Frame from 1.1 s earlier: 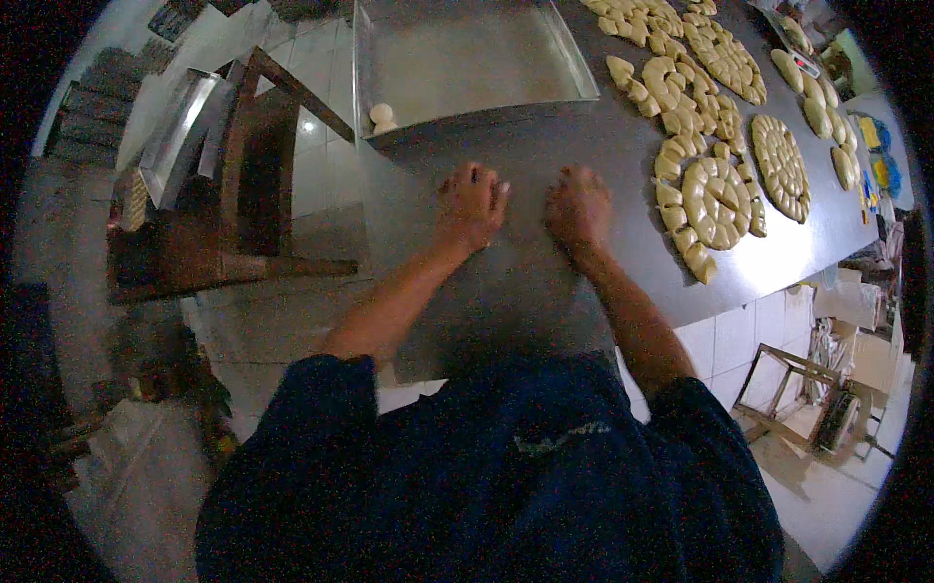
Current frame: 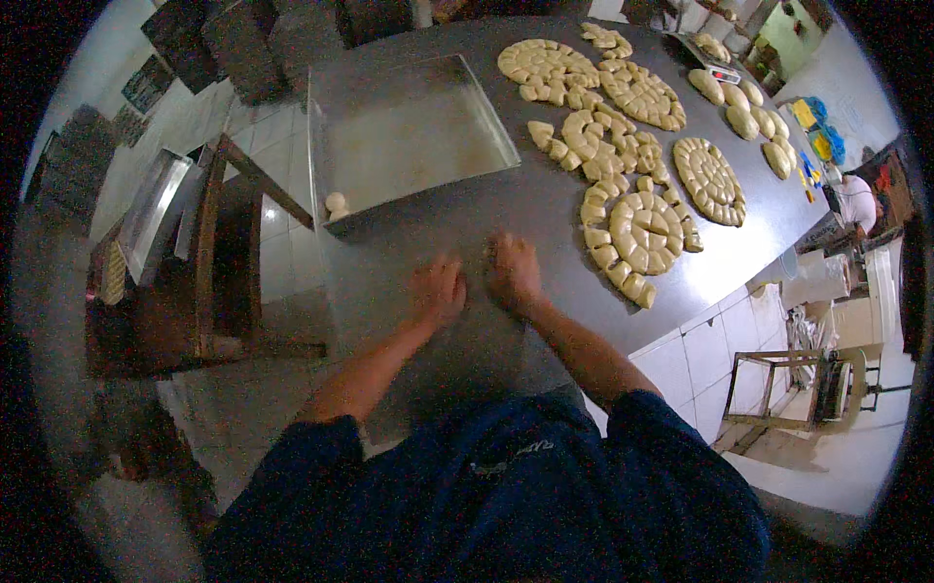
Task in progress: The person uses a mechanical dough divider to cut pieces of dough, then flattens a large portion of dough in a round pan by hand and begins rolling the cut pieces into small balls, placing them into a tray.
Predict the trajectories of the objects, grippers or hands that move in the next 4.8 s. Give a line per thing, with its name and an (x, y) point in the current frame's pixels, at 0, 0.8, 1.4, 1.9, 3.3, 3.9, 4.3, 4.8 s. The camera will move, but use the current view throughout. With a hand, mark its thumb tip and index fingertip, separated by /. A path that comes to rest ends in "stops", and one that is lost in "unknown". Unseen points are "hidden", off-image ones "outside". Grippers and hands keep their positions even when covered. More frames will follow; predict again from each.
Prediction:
small dough ball: hidden (402, 284) (339, 193) stops
small dough ball: hidden (414, 307) (342, 206) stops
small dough piece: (644, 296) (644, 296) (644, 296) (630, 298) hidden hidden hidden (422, 276)
left hand: (457, 277)/(453, 267) (346, 238)/(317, 231) (363, 243)/(315, 230) (346, 246)/(311, 231) (431, 262)/(426, 247) (432, 292)/(429, 278) (442, 295)/(438, 280) (424, 271)/(415, 250)
right hand: (491, 253)/(495, 242) (400, 292)/(406, 278) (381, 292)/(377, 266) (614, 300)/(637, 294) (508, 253)/(512, 243) (519, 255)/(524, 244) (519, 276)/(521, 265) (520, 250)/(524, 242)

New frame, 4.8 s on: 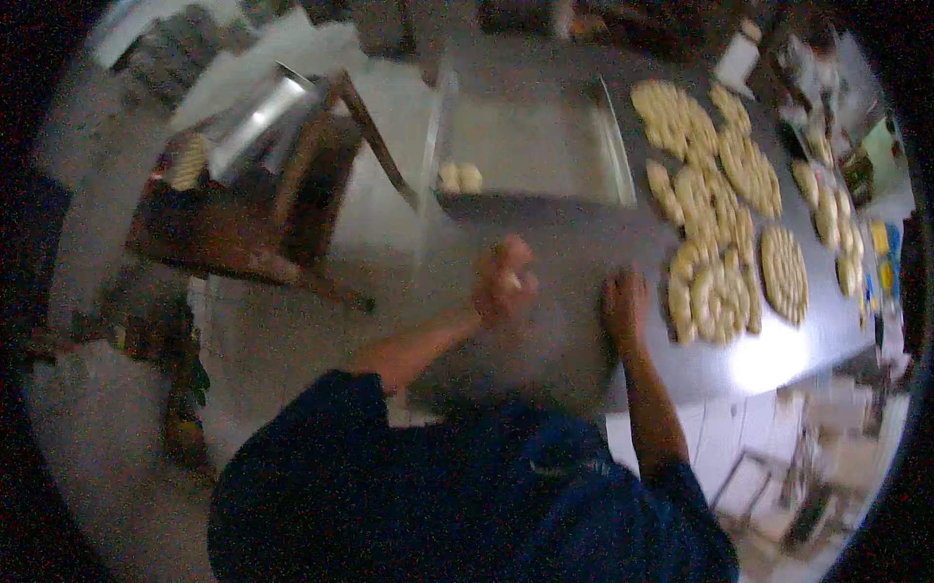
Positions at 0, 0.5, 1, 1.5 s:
small dough piece: (512, 281) (495, 279) (482, 177) (482, 177)
small dough piece: hidden (498, 303) (484, 190) (484, 190)
clump of cut dough pieces: (683, 322) (683, 322) (683, 322) (633, 317)
left hand: (516, 277)/(514, 255) (452, 255)/(446, 233) (480, 267)/(461, 233) (508, 274)/(507, 260)
right hand: (605, 287)/(610, 282) (496, 275)/(512, 261) (496, 233)/(522, 213) (614, 323)/(615, 319)

